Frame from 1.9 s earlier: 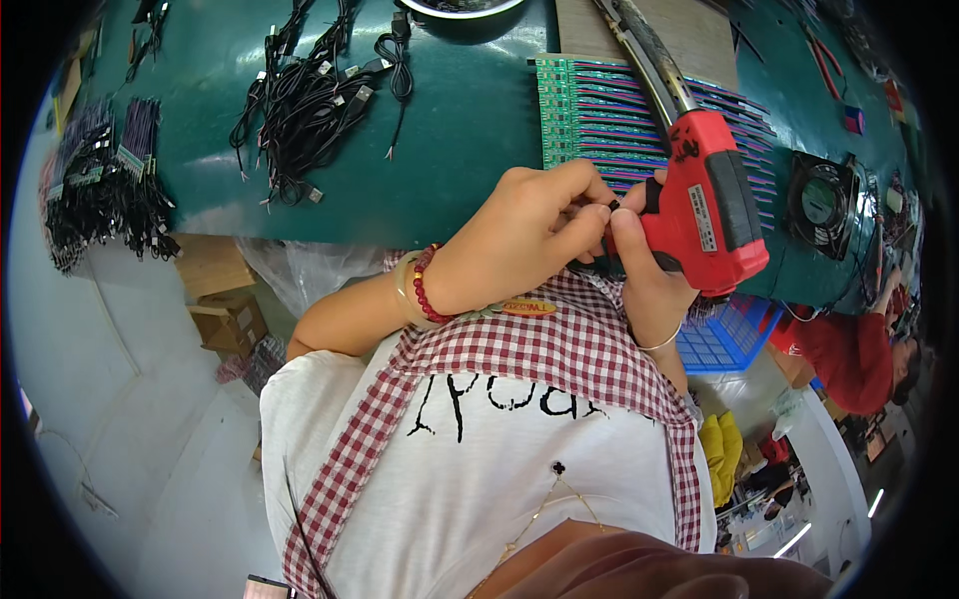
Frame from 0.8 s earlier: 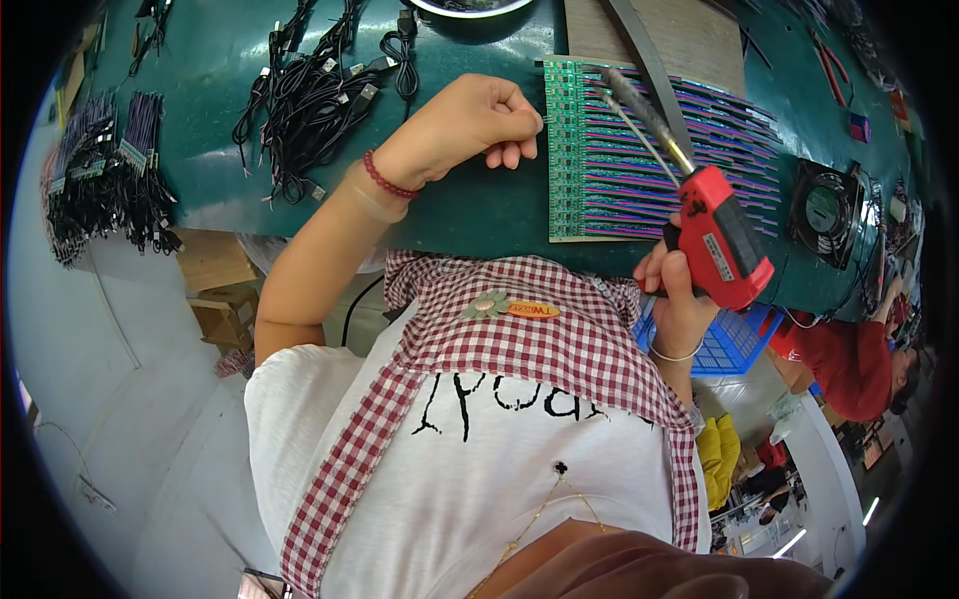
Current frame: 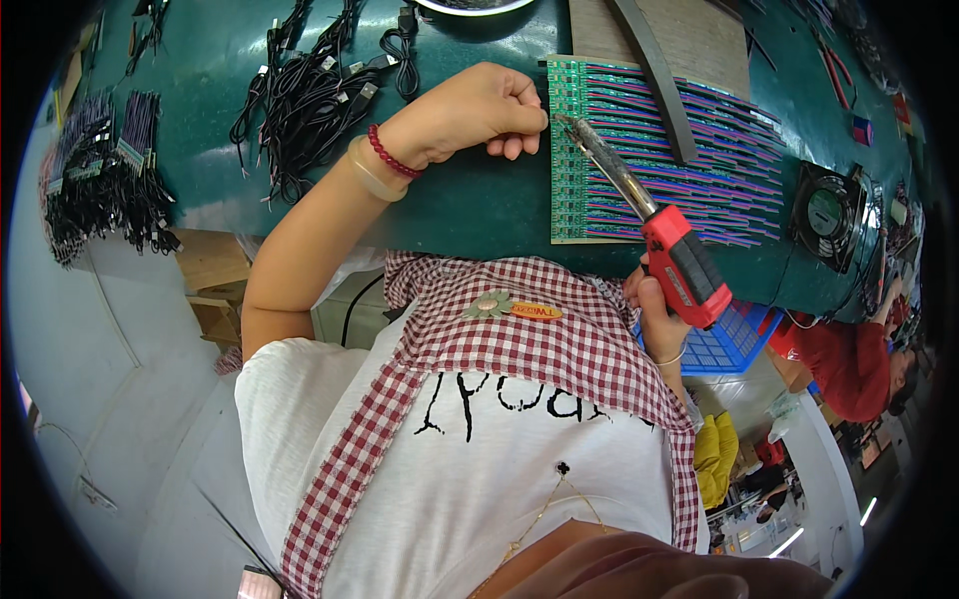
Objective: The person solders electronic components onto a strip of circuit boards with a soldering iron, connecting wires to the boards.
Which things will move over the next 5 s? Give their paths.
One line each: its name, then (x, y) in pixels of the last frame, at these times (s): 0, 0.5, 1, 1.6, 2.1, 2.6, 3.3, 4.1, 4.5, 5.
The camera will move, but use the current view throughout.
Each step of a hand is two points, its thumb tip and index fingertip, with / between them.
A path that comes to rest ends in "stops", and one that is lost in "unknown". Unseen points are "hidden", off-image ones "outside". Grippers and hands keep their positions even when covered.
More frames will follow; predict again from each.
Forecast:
left hand: (547, 121)/(531, 126) (547, 122)/(532, 125) (548, 123)/(533, 125) outside outside (622, 249)/(645, 221) (577, 224)/(569, 221) (551, 133)/(537, 141) stops
right hand: (640, 280)/(645, 251) (638, 282)/(645, 248) (649, 286)/(657, 253) (684, 286)/(689, 245) (709, 286)/(706, 246) (650, 245)/(676, 189) (621, 243)/(645, 198) (648, 293)/(648, 254) (649, 294)/(650, 259) (634, 294)/(632, 290)

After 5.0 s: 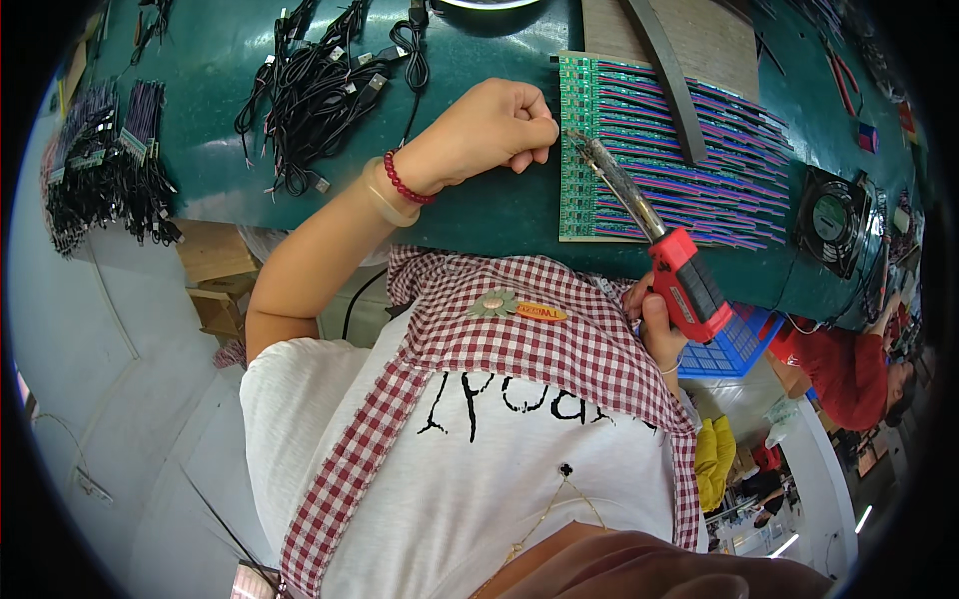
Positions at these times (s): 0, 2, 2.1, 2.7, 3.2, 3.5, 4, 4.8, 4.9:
left hand: (560, 130)/(546, 139) (525, 76)/(512, 80) (520, 29)/(509, 31) outside (581, 42)/(575, 31) (582, 105)/(586, 92) (529, 128)/(524, 125) (565, 129)/(547, 144) (565, 130)/(547, 143)
right hand: (639, 295)/(637, 291) (673, 302)/(673, 263) (678, 302)/(677, 262) (708, 298)/(699, 256) (707, 290)/(694, 246) (713, 291)/(698, 243) (687, 302)/(675, 257) (654, 304)/(652, 262) (653, 302)/(652, 263)

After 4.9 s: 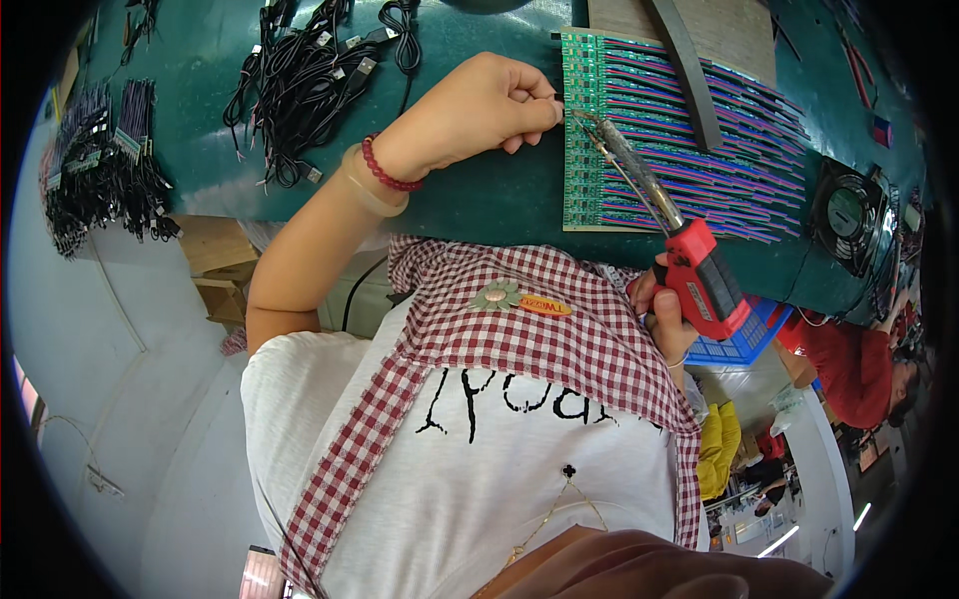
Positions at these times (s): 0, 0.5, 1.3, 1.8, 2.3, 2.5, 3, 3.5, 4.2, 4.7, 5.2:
left hand: (568, 112)/(549, 126) (564, 113)/(545, 120) (565, 112)/(546, 118) (562, 112)/(544, 120) (604, 234)/(607, 218) (625, 253)/(623, 241) (596, 244)/(602, 235) (559, 121)/(547, 134) stops
right hand: (660, 294)/(661, 252) (651, 293)/(658, 251) (659, 296)/(665, 256) (677, 297)/(677, 255) (664, 263)/(696, 214) (633, 260)/(678, 208) (613, 257)/(638, 209) (661, 287)/(675, 250) (643, 287)/(656, 255) (642, 286)/(652, 266) (647, 289)/(662, 258)

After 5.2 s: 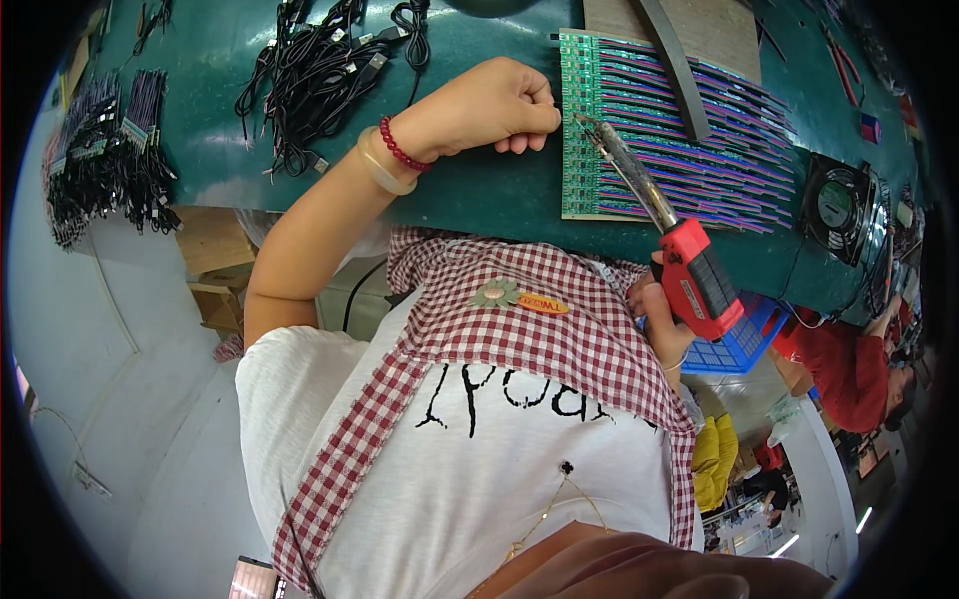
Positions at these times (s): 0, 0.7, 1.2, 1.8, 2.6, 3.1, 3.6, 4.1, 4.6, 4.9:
small black electronic component: hidden hidden hidden hidden (639, 168) (594, 198) hidden hidden hidden hidden
left hand: (559, 122)/(542, 129) (555, 120)/(540, 128) outside outside (632, 153)/(631, 151) (580, 200)/(577, 192) (555, 130)/(540, 141) stops
right hand: (644, 285)/(658, 254) (648, 287)/(664, 257) (774, 342)/(780, 299) (826, 322)/(826, 317) (656, 189)/(677, 159) (592, 211)/(609, 192) (662, 278)/(675, 247) (642, 288)/(654, 258) (631, 293)/(639, 277) (633, 299)/(643, 280)

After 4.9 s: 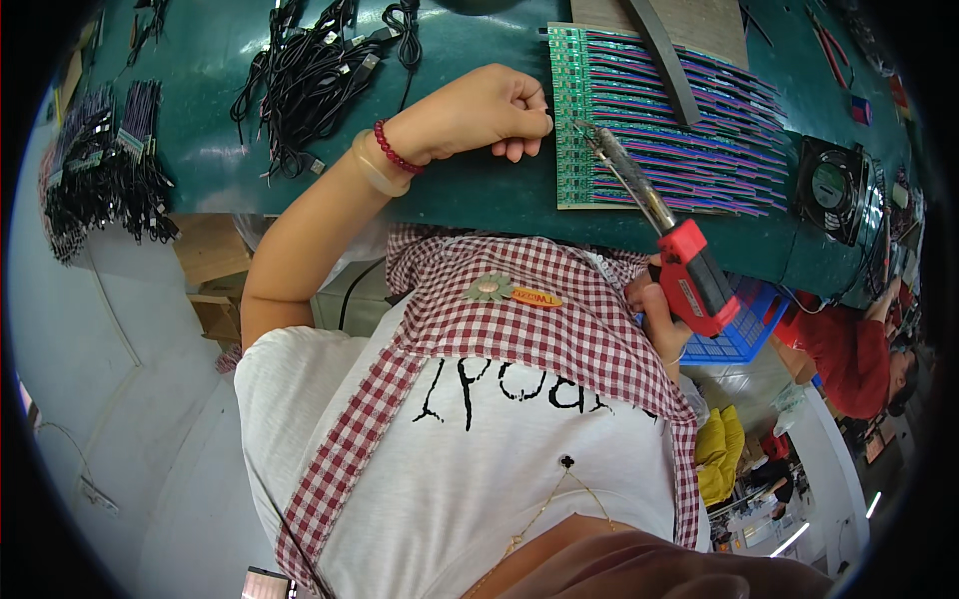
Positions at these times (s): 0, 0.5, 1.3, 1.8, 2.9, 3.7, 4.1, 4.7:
small black electronic component: hidden hidden hidden hidden hidden (635, 223) (596, 210) hidden
right hand: (634, 289)/(642, 270) (632, 286)/(640, 265) (640, 285)/(650, 257) (657, 284)/(667, 252) (696, 244)/(711, 201) (643, 224)/(681, 179) (605, 219)/(615, 206) (670, 293)/(675, 244)

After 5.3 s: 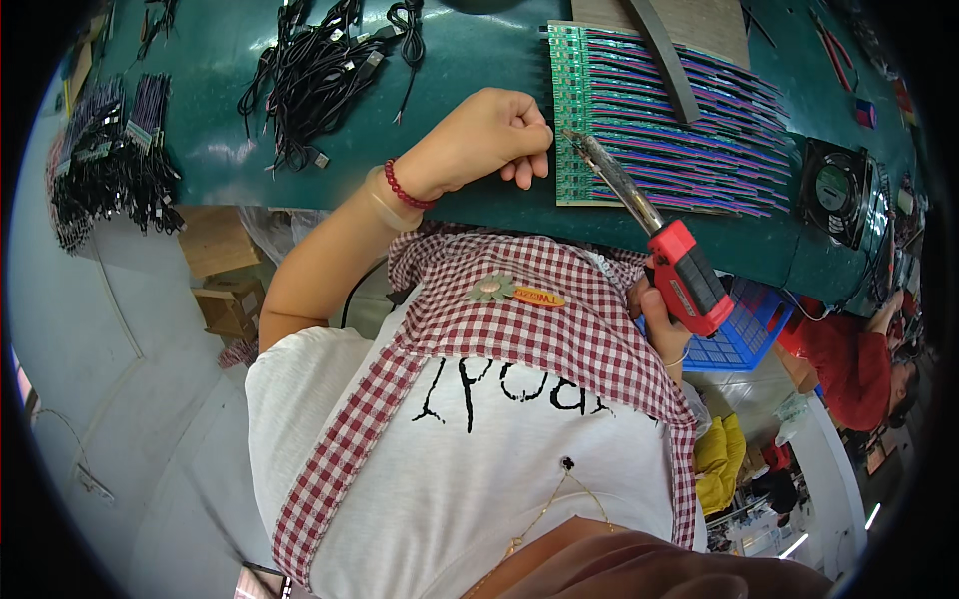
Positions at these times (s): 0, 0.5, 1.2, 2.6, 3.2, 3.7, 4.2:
right hand: (638, 292)/(641, 276) (632, 297)/(636, 284) (649, 296)/(657, 262) (724, 281)/(720, 231) (640, 226)/(682, 173) (604, 234)/(623, 187) (659, 303)/(661, 264)

